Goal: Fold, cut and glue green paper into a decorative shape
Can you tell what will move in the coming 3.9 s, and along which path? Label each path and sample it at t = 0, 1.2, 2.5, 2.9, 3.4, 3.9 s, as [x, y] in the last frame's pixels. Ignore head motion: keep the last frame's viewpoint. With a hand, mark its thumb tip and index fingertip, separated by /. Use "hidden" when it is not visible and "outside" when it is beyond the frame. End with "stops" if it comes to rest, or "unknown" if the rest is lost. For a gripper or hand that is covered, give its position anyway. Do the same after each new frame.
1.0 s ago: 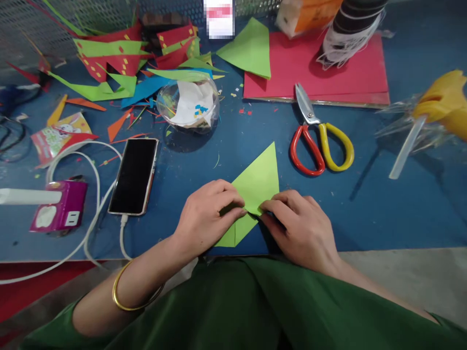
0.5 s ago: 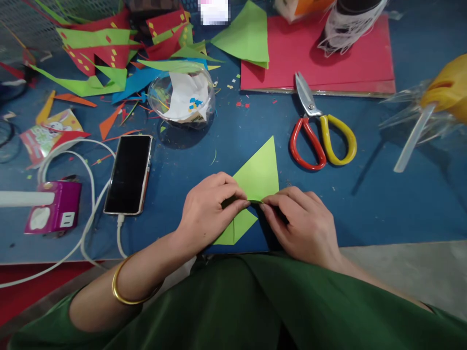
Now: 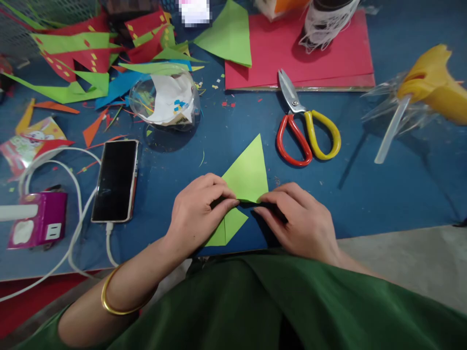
folded green paper: [243, 185] [242, 186] [241, 187] [236, 185] [228, 191] [225, 195]
left hand: [236, 199]/[234, 202] [233, 195]/[230, 200] [233, 195]/[226, 200] [249, 221]/[243, 200] [249, 234]/[241, 201] [255, 236]/[234, 202]
right hand: [259, 204]/[261, 202] [264, 202]/[270, 207] [258, 197]/[265, 201] [261, 194]/[264, 198] [246, 243]/[242, 205] [250, 248]/[251, 207]

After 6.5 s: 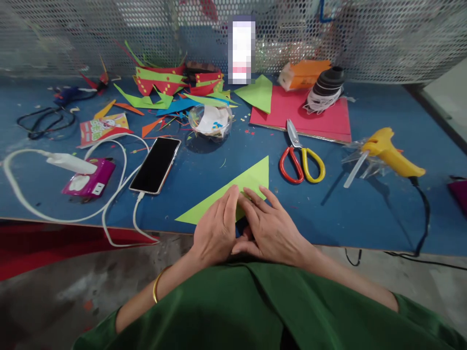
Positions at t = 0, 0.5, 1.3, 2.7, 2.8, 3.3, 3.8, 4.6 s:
folded green paper: [237, 187] [235, 187] [235, 188] [245, 184] [243, 181] [251, 189] [251, 195] [242, 187]
left hand: [248, 219]/[239, 189] [246, 221]/[244, 194] [247, 221]/[247, 199] [224, 196]/[229, 195] [221, 188]/[226, 187] [225, 178]/[233, 186] [232, 195]/[233, 197] [229, 195]/[230, 199]
right hand: [231, 252]/[238, 199] [236, 251]/[241, 201] [245, 250]/[252, 202] [253, 204]/[248, 189] [260, 189]/[252, 181] [286, 202]/[279, 200] [262, 218]/[259, 213] [245, 193]/[246, 197]

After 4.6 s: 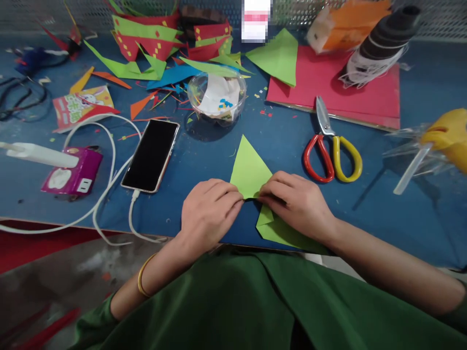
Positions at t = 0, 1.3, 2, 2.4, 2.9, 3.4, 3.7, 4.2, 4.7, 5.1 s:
folded green paper: [257, 187] [258, 185] [259, 183] [262, 188] [258, 183] [258, 182] [258, 182] [260, 182] [267, 191] [262, 183]
left hand: [242, 197]/[242, 201] [235, 192]/[238, 192] [236, 189]/[236, 192] [236, 188]/[235, 193] [236, 188]/[235, 194] [236, 188]/[235, 194] [236, 188]/[235, 193] [246, 211]/[251, 195] [259, 224]/[257, 196] [265, 230]/[261, 196]
right hand: [260, 194]/[261, 197] [262, 193]/[265, 195] [263, 193]/[266, 197] [269, 182]/[269, 190] [263, 190]/[266, 193] [269, 194]/[258, 195] [271, 200]/[259, 196] [270, 202]/[260, 197] [291, 191]/[273, 176] [290, 204]/[271, 190]

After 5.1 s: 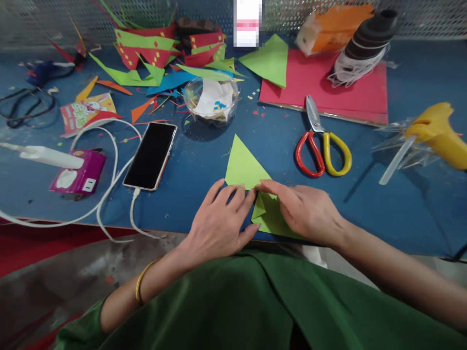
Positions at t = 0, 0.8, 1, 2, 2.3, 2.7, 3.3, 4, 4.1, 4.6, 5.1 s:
folded green paper: [255, 179] [255, 181] [256, 181] [257, 182] [256, 180] [259, 183] [257, 181] [259, 187] [259, 187] [259, 184] [254, 192]
left hand: [258, 224]/[255, 191] [245, 221]/[247, 193] [246, 223]/[247, 194] [246, 232]/[245, 192] [253, 236]/[249, 190] [255, 234]/[252, 191] [248, 232]/[239, 191] [235, 183]/[220, 171] [238, 182]/[224, 172] [232, 180]/[225, 163] [238, 192]/[232, 188]
right hand: [281, 198]/[263, 185] [273, 200]/[257, 190] [273, 200]/[257, 191] [278, 199]/[257, 191] [275, 199]/[256, 190] [286, 196]/[263, 184] [277, 199]/[258, 191] [274, 180]/[273, 164] [267, 179]/[270, 167] [261, 176]/[263, 169] [255, 177]/[256, 176]

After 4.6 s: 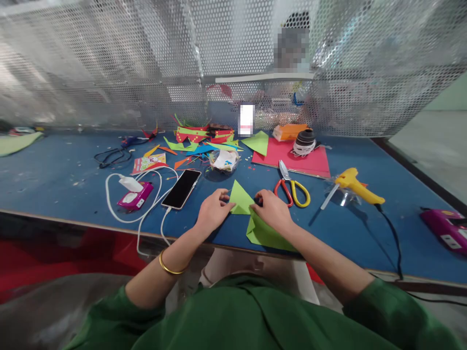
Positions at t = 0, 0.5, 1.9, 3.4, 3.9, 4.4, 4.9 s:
folded green paper: [252, 210] [249, 215] [256, 177] [261, 182] [258, 185] stops
yellow hot glue gun: [355, 186] [355, 186] [355, 186] [296, 177] [283, 186] [281, 189] [280, 189]
left hand: [234, 204]/[230, 194] [238, 214]/[234, 211] [252, 178]/[255, 170] [261, 178]/[263, 180] [260, 178]/[264, 179] [263, 180]/[264, 184] [261, 181]/[263, 185]
right hand: [254, 205]/[256, 200] [250, 205]/[250, 204] [280, 191]/[281, 184] [281, 180]/[279, 179] [273, 188]/[274, 188] [271, 190]/[276, 193] [271, 191]/[278, 194]

